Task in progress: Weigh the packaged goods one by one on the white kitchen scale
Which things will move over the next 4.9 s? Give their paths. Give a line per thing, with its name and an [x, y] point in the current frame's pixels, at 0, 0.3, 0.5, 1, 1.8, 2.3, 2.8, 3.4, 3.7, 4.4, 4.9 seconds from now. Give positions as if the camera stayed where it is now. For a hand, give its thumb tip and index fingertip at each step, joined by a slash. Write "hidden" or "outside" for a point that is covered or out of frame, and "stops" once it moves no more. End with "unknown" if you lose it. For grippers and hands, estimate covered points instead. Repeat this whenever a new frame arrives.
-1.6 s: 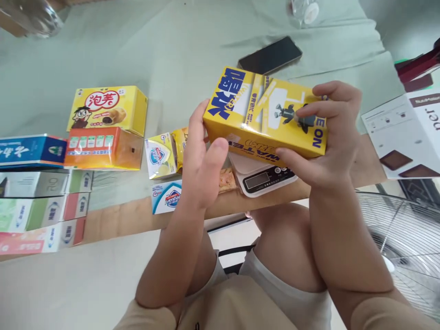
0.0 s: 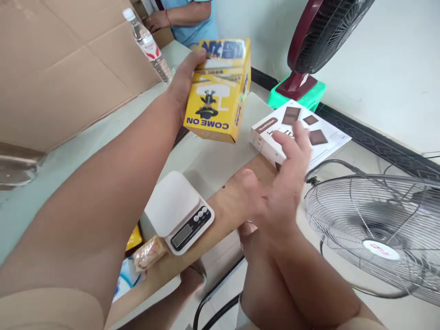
yellow COME ON water dispenser box: [219, 90] [241, 101] [245, 102] [257, 107] [265, 104] stops
orange laundry soap pack: [44, 280] [44, 280] [44, 280] [44, 280] [44, 280] [44, 280] [44, 280] [46, 295] outside [142, 198] [159, 191]
blue and white Safeguard soap box: [120, 297] [120, 297] [120, 297] [120, 297] [120, 297] [120, 297] [120, 297] [120, 297] [120, 297] [116, 293] [85, 300]
clear-wrapped pastry bar: [149, 253] [149, 253] [149, 253] [149, 253] [149, 253] [149, 253] [149, 253] [149, 253] [151, 255] [157, 258] [140, 249]
left hand: [200, 51]/[226, 72] [230, 60]/[231, 79] unknown
right hand: [246, 173]/[265, 132] [289, 151]/[299, 134] [283, 151]/[289, 142] [281, 149]/[288, 143] [103, 293]/[120, 286] [81, 293]/[89, 283] [74, 298]/[63, 280] [60, 315]/[68, 273] outside [160, 205]/[122, 199] [160, 200]/[157, 174]

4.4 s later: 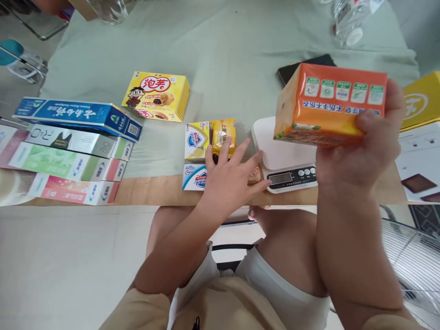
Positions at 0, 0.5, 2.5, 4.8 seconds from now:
orange laundry soap pack: [331, 105] [321, 112] [418, 84] [378, 109]
blue and white Safeguard soap box: [195, 178] [167, 166] [196, 166] [196, 166]
clear-wrapped pastry bar: [253, 174] [223, 157] hidden [218, 162]
left hand: [266, 177]/[261, 152] [232, 160]/[232, 146] [410, 66]/[389, 60] unknown
right hand: [353, 124]/[384, 82] [338, 121]/[358, 88] [425, 119]/outside [283, 149]/[305, 177]

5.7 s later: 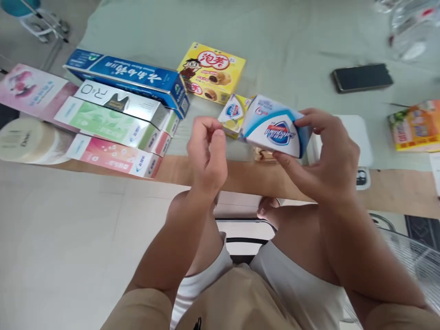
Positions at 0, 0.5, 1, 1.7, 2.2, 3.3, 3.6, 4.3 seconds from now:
blue and white Safeguard soap box: [276, 128] [383, 144] [337, 155] [373, 155] [438, 162] [412, 158] stops
yellow and white Safeguard soap box: [234, 114] [234, 114] [234, 114] [234, 114] [234, 114] [234, 114] [233, 116] [323, 132]
white kitchen scale: [352, 148] [343, 149] [309, 153] [304, 152] stops
left hand: [223, 124]/[224, 134] [354, 165]/[340, 153] [307, 160]/[307, 142] [361, 191]/[365, 149] outside/[418, 165] [243, 137]/[252, 142] [222, 131]/[218, 112] [264, 145]/[268, 135]
right hand: [274, 155]/[289, 127] [384, 158]/[395, 149] [337, 171]/[345, 156] [363, 181]/[391, 149] [421, 182]/outside [306, 169]/[301, 162] [239, 131]/[235, 104] [297, 144]/[323, 117]

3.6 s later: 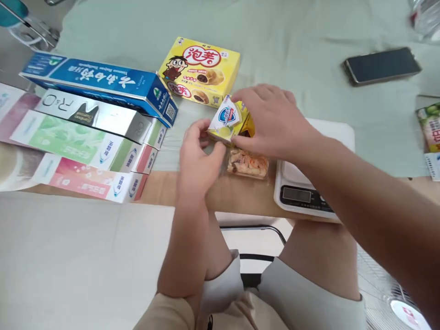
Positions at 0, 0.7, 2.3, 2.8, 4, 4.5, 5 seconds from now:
yellow and white Safeguard soap box: [229, 120] [345, 138] outside outside stops
yellow sulfur soap packet: [247, 126] [247, 126] [247, 126] [247, 126] [343, 146] [326, 145] [426, 201]
left hand: [216, 139]/[210, 116] [268, 163]/[274, 151] outside [409, 197]/outside [385, 200]/[401, 172] [384, 203]/[356, 167] outside/[439, 221]
right hand: [236, 138]/[230, 106] [311, 155]/[345, 119] outside [416, 206]/outside [373, 164]/[357, 159] [323, 175]/[339, 147] [428, 213]/outside

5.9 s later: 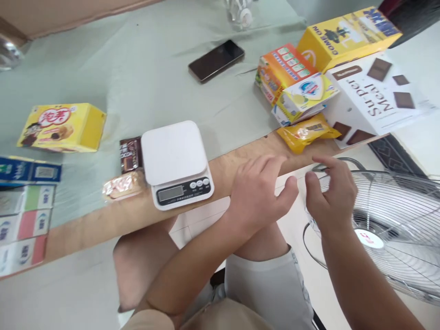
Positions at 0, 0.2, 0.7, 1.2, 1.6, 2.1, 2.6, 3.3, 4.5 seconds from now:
brown cocoa snack packet: [131, 154] [131, 154] [130, 160] [91, 134] [151, 163] [182, 159] [336, 127] [333, 125] [129, 225]
clear-wrapped pastry bar: [124, 187] [124, 187] [124, 187] [124, 187] [124, 187] [124, 187] [124, 187] [124, 187] [166, 165]
left hand: [294, 176]/[290, 162] [208, 199]/[216, 197] [122, 168]/[124, 170] [89, 171]/[76, 157] [153, 182]/[152, 165] [176, 174]/[179, 156] [300, 146]/[314, 135] [300, 152]/[306, 142] [125, 231]/[121, 197]
right hand: [306, 173]/[308, 159] [263, 192]/[258, 183] [143, 161]/[130, 152] [112, 145]/[66, 124] [189, 157]/[191, 144] [213, 175]/[214, 154] [297, 177]/[300, 162] [312, 165]/[321, 139] [174, 179]/[157, 159]

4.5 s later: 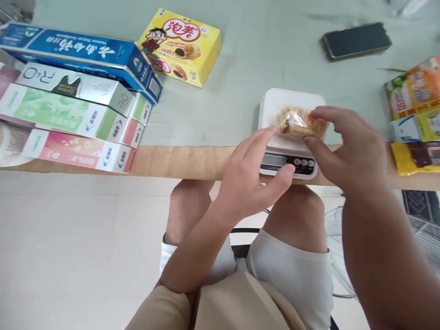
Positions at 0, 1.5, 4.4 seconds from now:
clear-wrapped pastry bar: [301, 122] outside outside
yellow cream puff box: [179, 46] [179, 46] [297, 112]
left hand: [286, 166]/[281, 132] outside [271, 106]/[265, 95]
right hand: [305, 139]/[303, 112] outside unknown

